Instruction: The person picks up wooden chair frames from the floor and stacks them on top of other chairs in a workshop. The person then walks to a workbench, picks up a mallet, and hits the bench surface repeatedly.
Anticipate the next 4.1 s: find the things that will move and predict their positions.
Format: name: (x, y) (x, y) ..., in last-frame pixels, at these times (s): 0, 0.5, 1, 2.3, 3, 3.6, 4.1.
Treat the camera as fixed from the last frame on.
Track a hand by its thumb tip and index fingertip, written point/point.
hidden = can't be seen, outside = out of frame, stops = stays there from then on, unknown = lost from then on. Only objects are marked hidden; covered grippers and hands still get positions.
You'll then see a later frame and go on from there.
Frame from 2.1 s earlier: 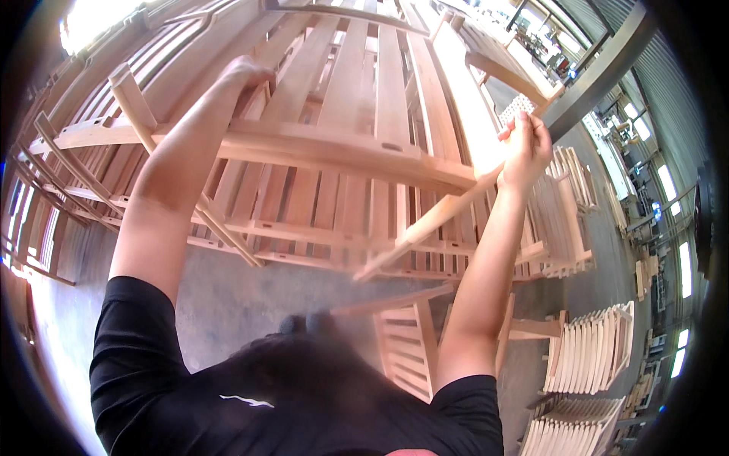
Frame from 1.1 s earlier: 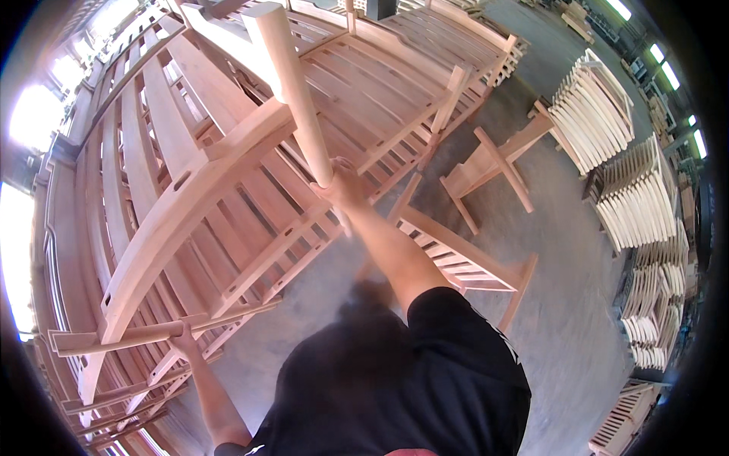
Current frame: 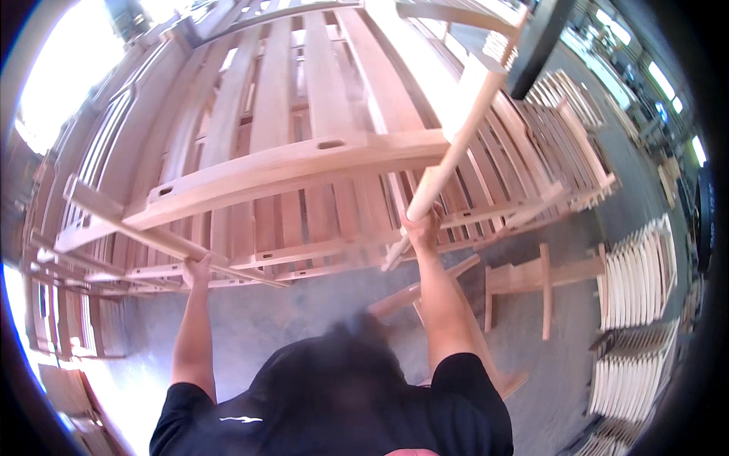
slatted wooden chair frame: (279, 103) (237, 160) stops
slatted wooden chair frame: (424, 308) (424, 308) (424, 308) (493, 350) (485, 357) (456, 444) (442, 447)
left hand: (212, 254)/(199, 256) (266, 315)/(260, 318) (295, 409)/(291, 411) (455, 281)/(446, 270) (440, 298)/(438, 294) (395, 395)/(396, 386) outside
right hand: (407, 213)/(420, 204) (420, 236)/(436, 222) (420, 396)/(429, 387) (511, 388)/(507, 388) (497, 417)/(495, 416) (497, 449)/(493, 451) (440, 419)/(444, 419)

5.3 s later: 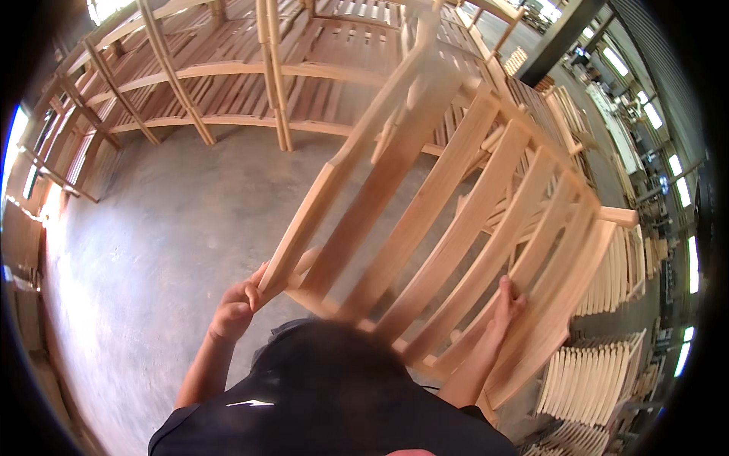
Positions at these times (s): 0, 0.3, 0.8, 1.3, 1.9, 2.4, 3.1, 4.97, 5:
slatted wooden chair frame: (450, 228) (511, 206) (561, 145) (558, 92) (527, 59) (530, 63) (528, 37) (499, 45) (500, 45)
left hand: (246, 303)/(261, 302) (315, 255)/(327, 265) (403, 190)/(406, 195) (421, 116)/(421, 121) (438, 100)/(439, 106) (442, 96)/(446, 106) (483, 43)/(476, 43) (505, 36)/(498, 35) (505, 36)/(499, 34)
right hand: (506, 279)/(512, 283) (544, 295)/(544, 302) (595, 210)/(596, 214) (580, 113)/(583, 116) (576, 83)/(575, 88) (569, 72)/(567, 75) (553, 46)/(560, 48) (538, 109)/(543, 113) (538, 110)/(543, 114)

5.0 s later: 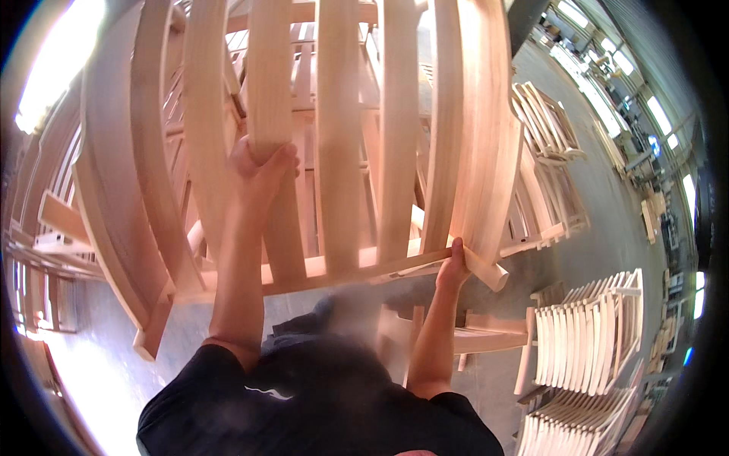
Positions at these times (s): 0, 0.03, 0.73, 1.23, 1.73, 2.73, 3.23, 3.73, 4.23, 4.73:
slatted wooden chair frame: (319, 142) (323, 138) (372, 222) (370, 203) (374, 191) (327, 167) (316, 135) (311, 135) (326, 125) (278, 190)
left hand: (292, 144)/(282, 141) (290, 145)/(280, 141) (183, 109)/(187, 114) (216, 125)/(211, 133) (238, 118)/(240, 133) (270, 117)/(264, 134) (266, 88)/(257, 104) (263, 78)/(252, 94) (260, 78)/(253, 88) (180, 284)/(182, 281)
right hand: (456, 241)/(473, 234) (457, 242)/(473, 236) (550, 300)/(581, 286) (535, 298)/(551, 287) (519, 249)/(535, 241) (527, 227)/(541, 220) (513, 186)/(519, 185) (532, 179)/(539, 176) (498, 168)/(507, 165) (417, 248)/(425, 240)

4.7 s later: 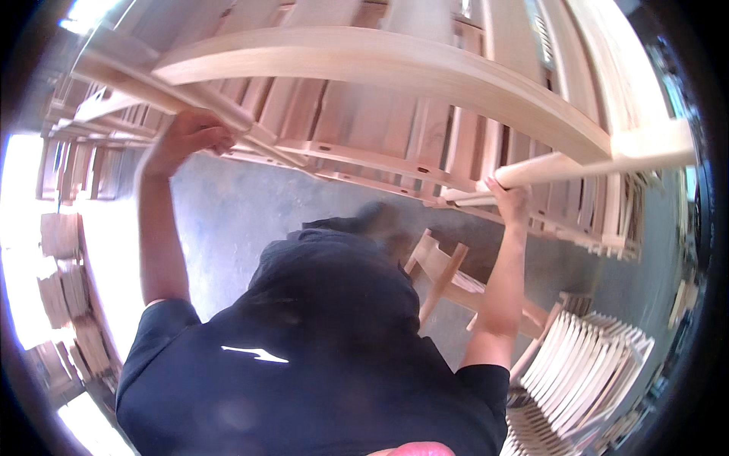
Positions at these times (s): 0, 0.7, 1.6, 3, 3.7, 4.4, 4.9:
slatted wooden chair frame: (364, 28) (340, 23) outside (438, 51) stops
left hand: (217, 136)/(221, 135) (255, 117)/(243, 127) (253, 116)/(234, 133) (265, 162)/(260, 156) (308, 286)/(302, 287) (343, 331)/(338, 332) (366, 323)/(361, 327)
right hand: (491, 181)/(502, 176) (492, 171)/(507, 173) (492, 175)/(505, 174) (487, 202)/(516, 198) (376, 366)/(388, 368) (448, 358)/(454, 353) (510, 321)/(512, 316)

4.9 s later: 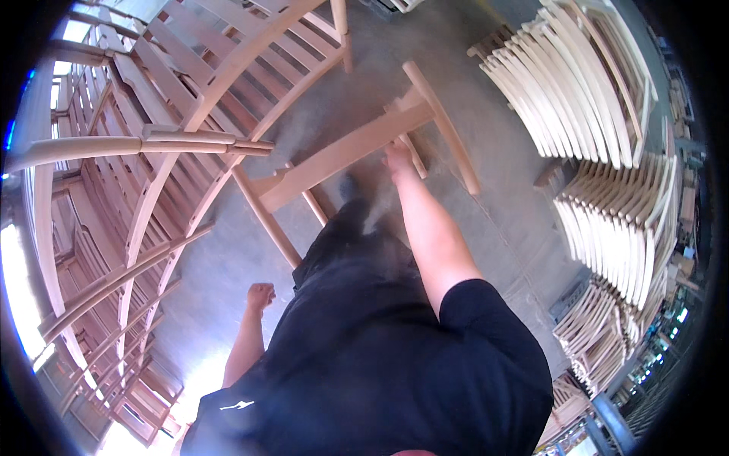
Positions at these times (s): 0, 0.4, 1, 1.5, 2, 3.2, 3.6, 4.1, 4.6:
slatted wooden chair frame: (342, 157) (342, 157) (349, 159) (399, 180) (413, 212) (436, 182) (478, 54) outside outside
left hand: (271, 287)/(272, 293) (245, 203)/(238, 209) (254, 171)/(254, 174) (316, 211)/(313, 218) (375, 287)/(365, 289) (398, 238)/(385, 251) (350, 290)/(352, 287) (60, 304)/(58, 271) (37, 232)/(50, 216)
right hand: (386, 142)/(386, 134) (406, 137)/(407, 135) (441, 99)/(447, 94) (491, 134)/(499, 120) (452, 198)/(458, 186) (487, 190)/(490, 181) (586, 110)/(575, 91) unknown

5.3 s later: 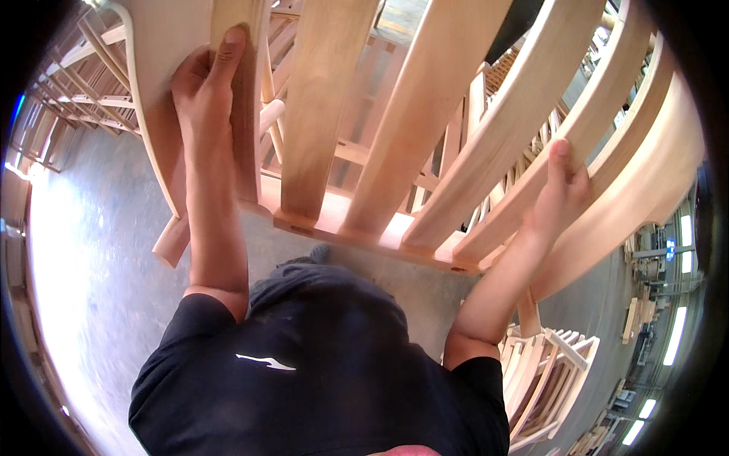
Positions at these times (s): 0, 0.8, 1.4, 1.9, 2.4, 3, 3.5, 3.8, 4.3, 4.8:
slatted wooden chair frame: (416, 114) (432, 92) (435, 41) (433, 28) (433, 28) (446, 37) (445, 51) (435, 40) (417, 38) (398, 32)
left hand: (238, 29)/(239, 53) outside outside outside outside outside outside (315, 113)/(317, 108) (294, 112)/(297, 105) (287, 117)/(288, 112)
right hand: (563, 143)/(557, 148) (568, 89)/(560, 96) (520, 38)/(528, 39) (500, 33)/(508, 38) (495, 35)/(517, 43) (618, 141)/(621, 140) (491, 176)/(492, 181) (488, 180)/(492, 184) (484, 178)/(483, 184) (482, 180)/(481, 186)

